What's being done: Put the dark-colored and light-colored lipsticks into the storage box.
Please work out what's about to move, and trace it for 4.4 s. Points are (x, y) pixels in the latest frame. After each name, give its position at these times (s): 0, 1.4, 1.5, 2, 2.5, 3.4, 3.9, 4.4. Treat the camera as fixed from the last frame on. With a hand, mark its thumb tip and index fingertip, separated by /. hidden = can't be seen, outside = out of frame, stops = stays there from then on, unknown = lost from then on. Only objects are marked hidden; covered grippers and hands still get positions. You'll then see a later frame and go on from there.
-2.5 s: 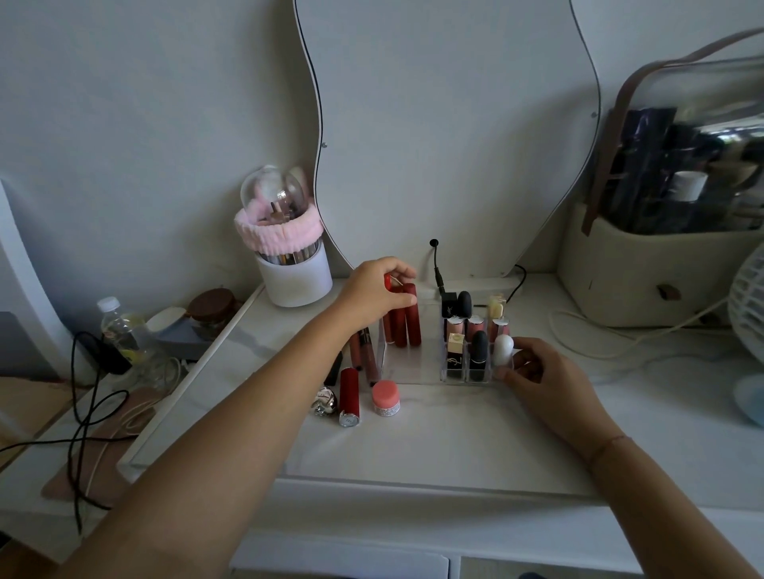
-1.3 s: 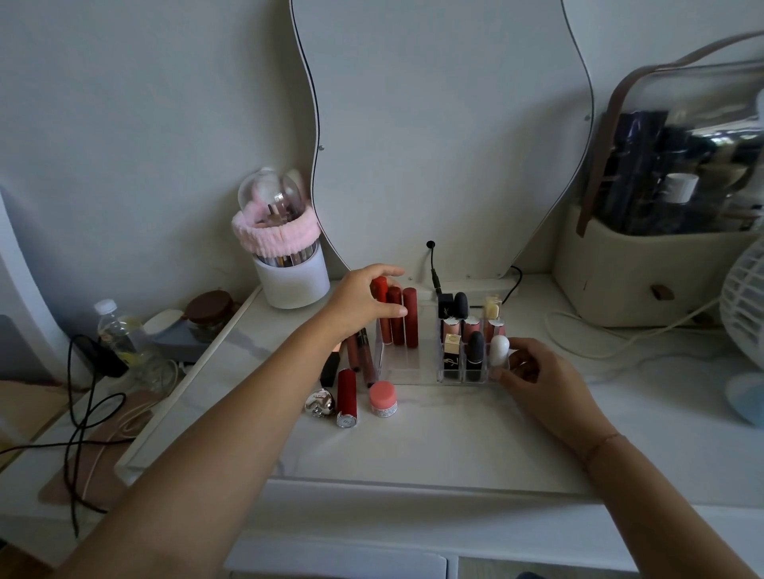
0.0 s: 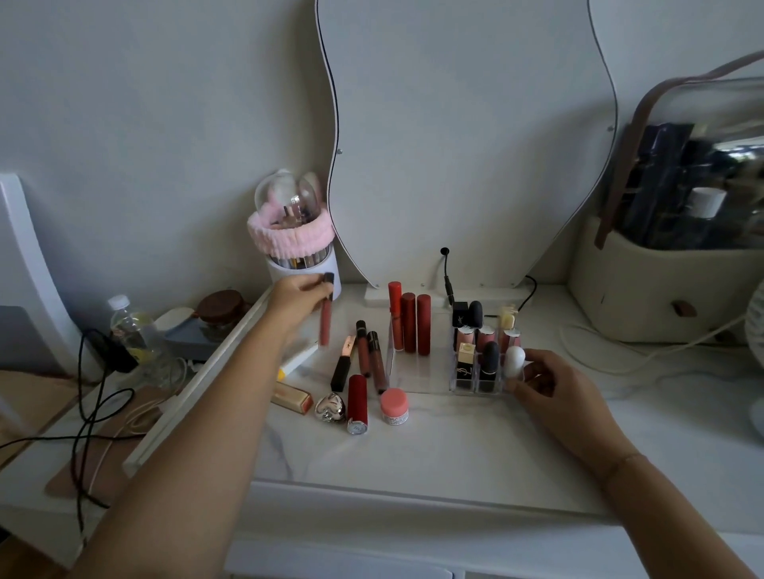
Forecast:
rose lip glaze with black cap: (326, 310) (436, 313) stops
coral lip glaze with black cap: (363, 349) (363, 349) (363, 349) (364, 351) (347, 309) (398, 321) stops
left hand: (330, 289)/(328, 280) (426, 264)/(420, 255) (375, 252)/(372, 252) (371, 326)/(358, 330) (342, 269)/(345, 259) (403, 299)/(396, 284) (364, 301)/(360, 298) (383, 334)/(379, 334)

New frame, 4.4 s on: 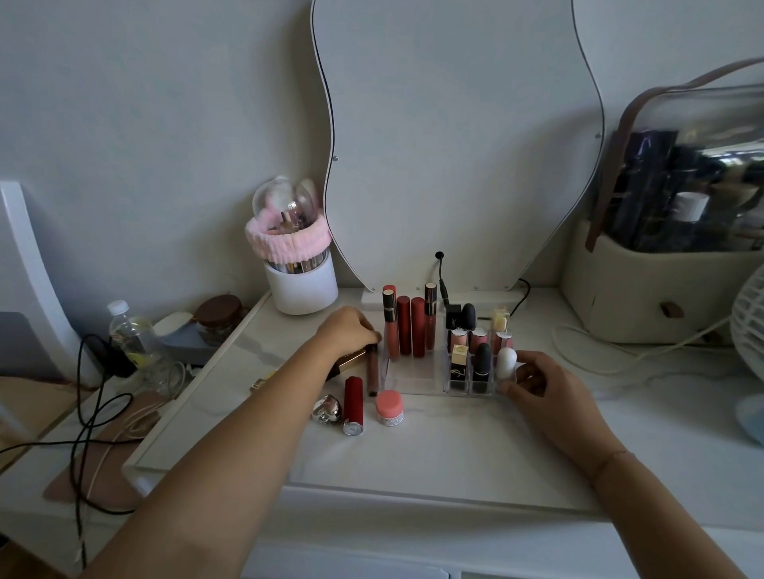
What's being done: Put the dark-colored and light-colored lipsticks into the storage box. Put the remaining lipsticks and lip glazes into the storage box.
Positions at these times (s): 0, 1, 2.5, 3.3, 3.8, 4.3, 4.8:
brownish lip glaze with dark cap: (372, 367) (410, 320) stops
black lipstick with gold cap: (345, 362) (345, 362) (345, 320) (438, 334) stops
left hand: (379, 337)/(375, 337) (422, 296)/(415, 287) (352, 300)/(351, 293) (449, 311)/(442, 305) (445, 305)/(445, 292) (349, 299)/(346, 291) (324, 353)/(314, 345)

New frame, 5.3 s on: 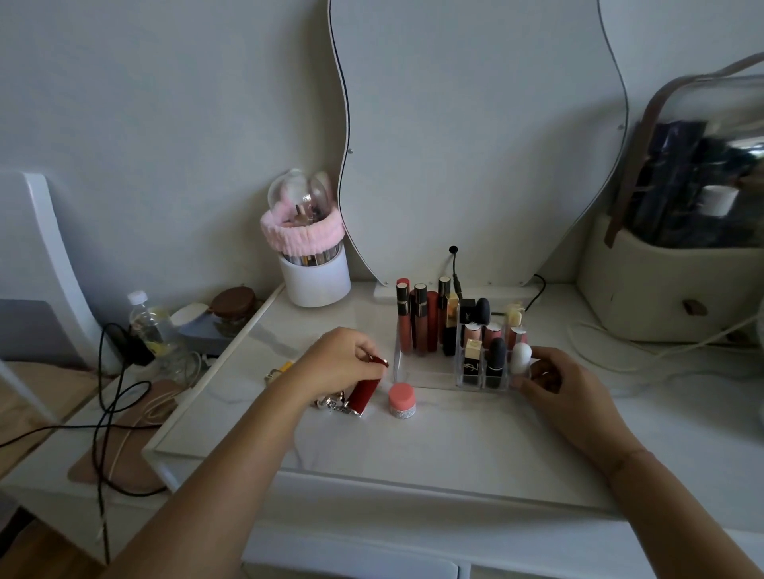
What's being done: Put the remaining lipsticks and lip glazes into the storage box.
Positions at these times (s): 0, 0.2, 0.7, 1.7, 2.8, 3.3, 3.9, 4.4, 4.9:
red lipstick with silver ends: (364, 389) (388, 347) (406, 343) stops
white and yellow lip balm tube: (283, 369) (283, 369) (283, 369) (324, 311) (442, 323) stops
gold lip glaze with red end: (300, 384) (300, 384) (300, 384) (300, 384) (300, 384) (300, 384) (292, 390) (324, 319) (430, 330)
left hand: (383, 371)/(383, 362) (384, 331)/(381, 318) (409, 334)/(404, 315) (329, 309)/(328, 310) (435, 313)/(436, 301) (405, 330)/(403, 311) (288, 397)/(310, 376) (338, 323)/(331, 303) (436, 335)/(429, 325)

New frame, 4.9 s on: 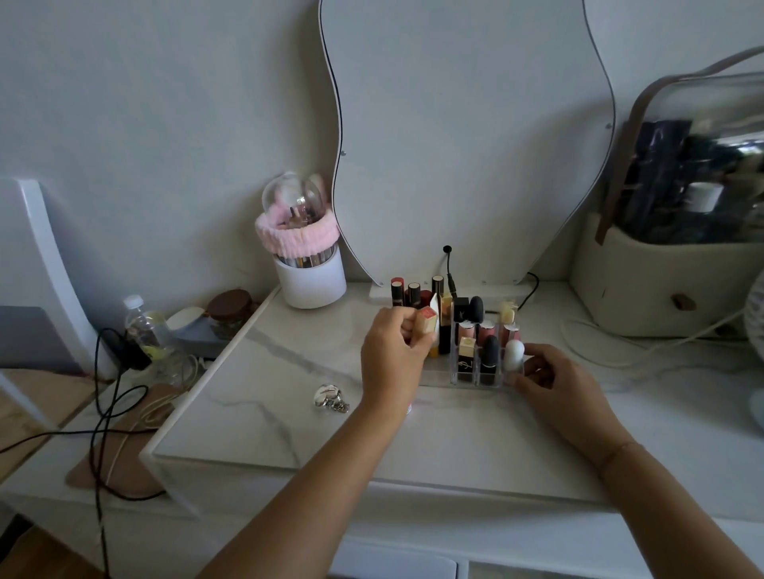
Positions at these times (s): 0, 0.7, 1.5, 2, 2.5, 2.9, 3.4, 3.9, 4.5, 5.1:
ornate silver lip balm pot: (330, 399) (330, 399) (329, 396) (372, 326) (405, 336) (404, 358) (409, 359) (411, 367) stops
small jar with pink lid: (398, 397) (398, 397) (398, 397) (398, 397) (398, 397) (398, 397) (398, 397) (398, 397) (400, 396) (433, 353)
left hand: (430, 334)/(423, 324) (429, 333)/(420, 320) (331, 406)/(331, 383) (380, 336)/(372, 311) (411, 345)/(404, 319) (406, 366)/(406, 339) (406, 359)/(408, 332) (397, 365)/(411, 352) (411, 408)/(407, 380) (446, 353)/(433, 333)

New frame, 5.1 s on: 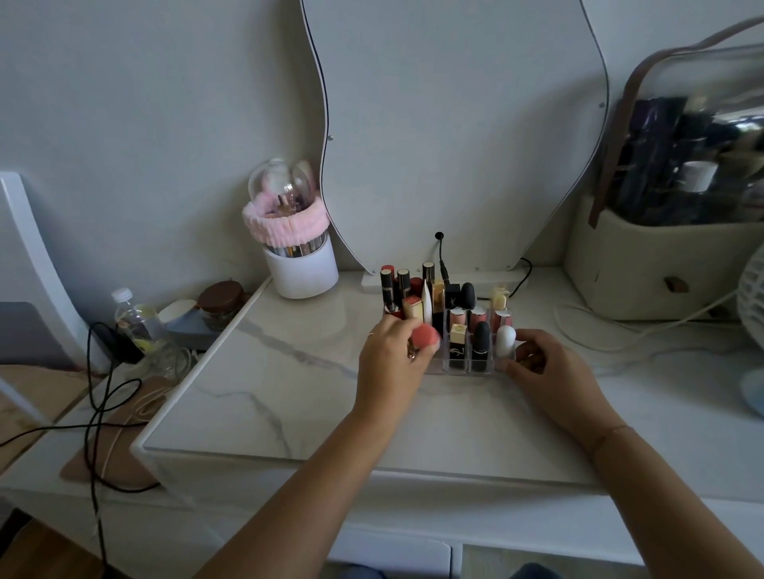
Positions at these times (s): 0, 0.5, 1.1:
left hand: (437, 340)/(425, 320) (437, 352)/(432, 337) (404, 371)/(390, 337)

